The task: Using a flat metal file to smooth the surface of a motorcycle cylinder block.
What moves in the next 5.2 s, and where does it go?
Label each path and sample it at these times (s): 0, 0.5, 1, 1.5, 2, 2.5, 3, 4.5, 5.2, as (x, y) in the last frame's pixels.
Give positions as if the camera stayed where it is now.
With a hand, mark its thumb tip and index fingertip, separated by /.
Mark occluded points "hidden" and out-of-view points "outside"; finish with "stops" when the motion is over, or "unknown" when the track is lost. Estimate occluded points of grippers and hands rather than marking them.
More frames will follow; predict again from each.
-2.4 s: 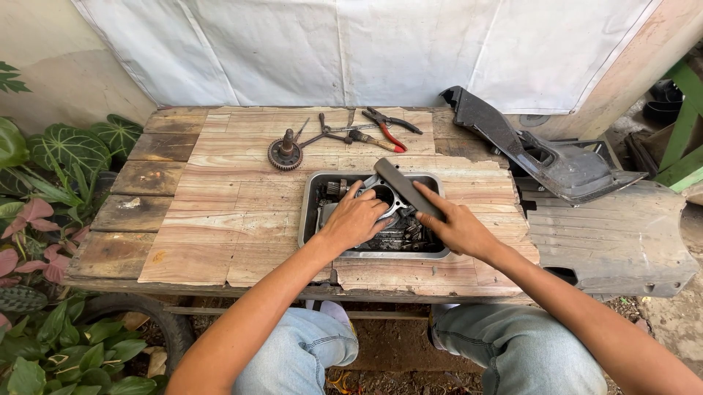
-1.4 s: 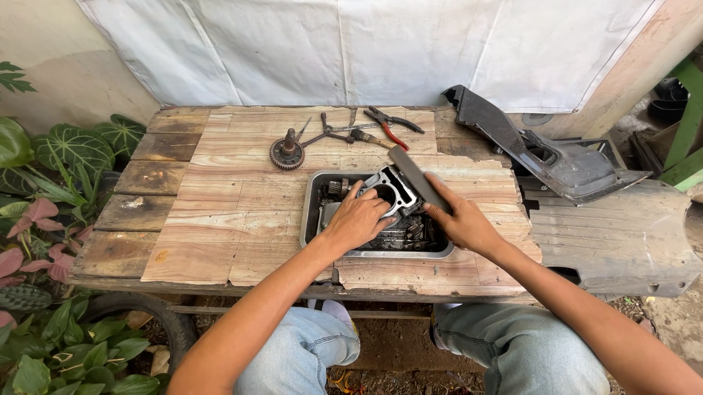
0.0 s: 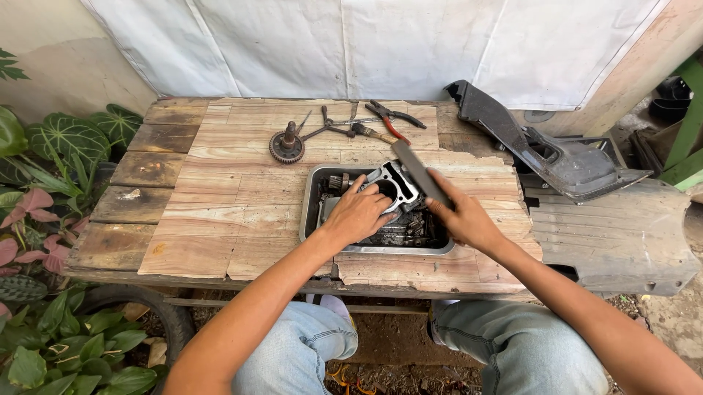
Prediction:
long flat grey wire brush (file-like tool): (423, 177) (423, 178) (418, 183) (414, 181) (414, 177) (408, 183) (431, 219) (406, 197) (420, 221)
right hand: (421, 203)/(421, 171) (423, 203)/(422, 171) (423, 205)/(419, 173) (417, 203)/(413, 174) (418, 200)/(416, 169) (414, 204)/(409, 172) (434, 244)/(433, 210) (403, 225)/(413, 195) (427, 252)/(428, 217)

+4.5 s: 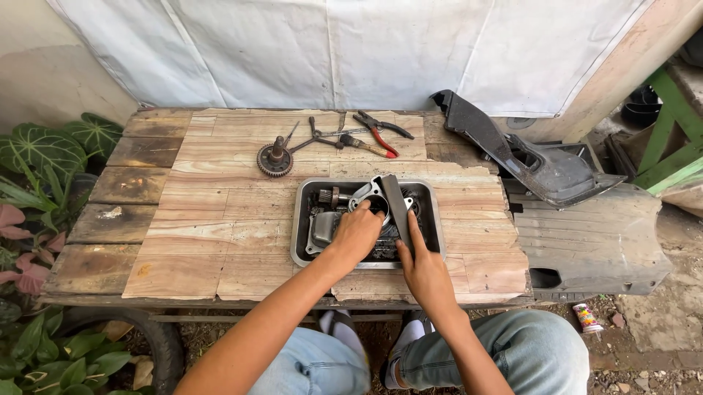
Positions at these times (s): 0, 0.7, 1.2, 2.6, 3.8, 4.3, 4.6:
long flat grey wire brush (file-like tool): (401, 216) (415, 240) (395, 204) (406, 182) (421, 184) (422, 177) (424, 177)
left hand: (378, 228)/(378, 220) (387, 234)/(376, 222) (384, 227)/(374, 223) (388, 229)/(379, 222) (379, 232)/(355, 192) (384, 225)/(363, 183) (389, 221)/(370, 175)
right hand: (398, 245)/(408, 213) (423, 272)/(423, 236) (407, 231)/(402, 199) (414, 205)/(410, 175) (430, 212)/(429, 201) (426, 206)/(427, 197) (427, 202)/(426, 198)

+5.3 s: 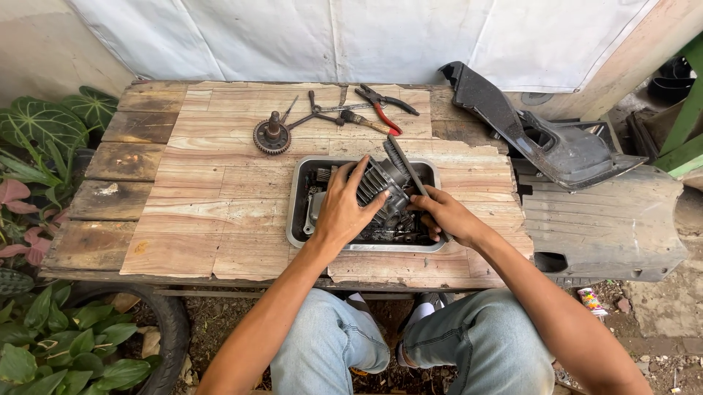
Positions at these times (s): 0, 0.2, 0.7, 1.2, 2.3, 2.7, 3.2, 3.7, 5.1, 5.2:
long flat grey wire brush (file-like tool): (413, 178) (424, 154) (412, 154) (420, 146) (440, 143) (442, 149) (422, 161) (394, 196) (404, 185) (391, 199)
left hand: (388, 192)/(367, 154) (394, 194)/(374, 157) (373, 172)/(374, 152) (365, 197)/(371, 159) (383, 183)/(383, 160) (383, 173)/(378, 148) (401, 219)/(359, 154) (393, 223)/(357, 177) stops
right hand: (412, 197)/(409, 200) (422, 185)/(424, 170) (407, 182)/(411, 174) (409, 172)/(411, 170) (431, 170)/(434, 161) (436, 181)/(443, 167) (431, 190)/(431, 157) (403, 219)/(400, 190) (409, 206)/(410, 175) (401, 225)/(402, 189)

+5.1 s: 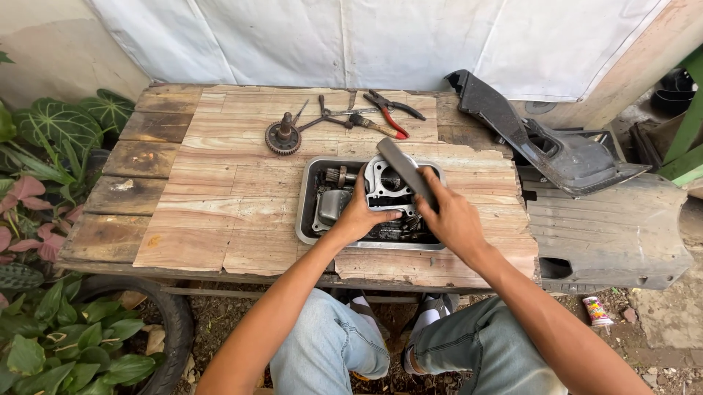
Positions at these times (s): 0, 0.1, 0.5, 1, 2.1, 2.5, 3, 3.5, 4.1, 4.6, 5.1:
long flat grey wire brush (file-like tool): (411, 177) (398, 190) (412, 173) (410, 176) (411, 167) (397, 181) (397, 184) (399, 183) (431, 165) (419, 173) (428, 168)
left hand: (404, 217)/(368, 165) (403, 218)/(366, 168) (406, 220)/(370, 166) (406, 218)/(370, 166) (407, 218)/(369, 165) (407, 218)/(368, 167) (396, 196)/(364, 168) (391, 189)/(366, 167) stops
right hand: (415, 197)/(417, 168) (407, 215)/(409, 181) (418, 196)/(421, 165) (420, 201)/(421, 166) (419, 191)/(417, 164) (404, 203)/(401, 178) (404, 206)/(401, 182) (409, 207)/(406, 181) (427, 190)/(431, 165) (423, 197)/(423, 169) (427, 190)/(431, 160)

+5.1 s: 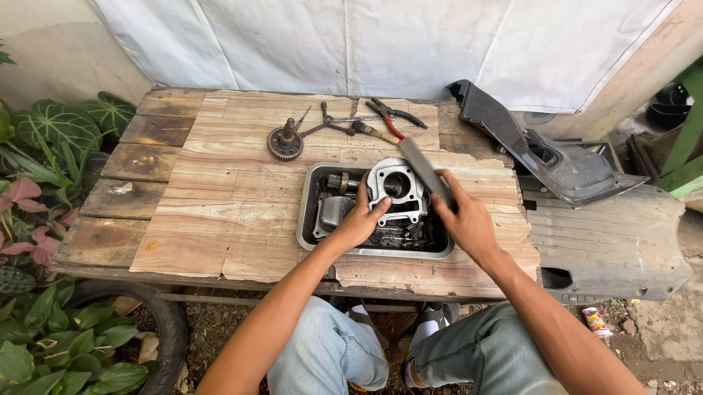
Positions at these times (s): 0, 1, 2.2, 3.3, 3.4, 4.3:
right hand: (427, 197)/(431, 168) (417, 202)/(424, 173) (413, 206)/(428, 187) stops

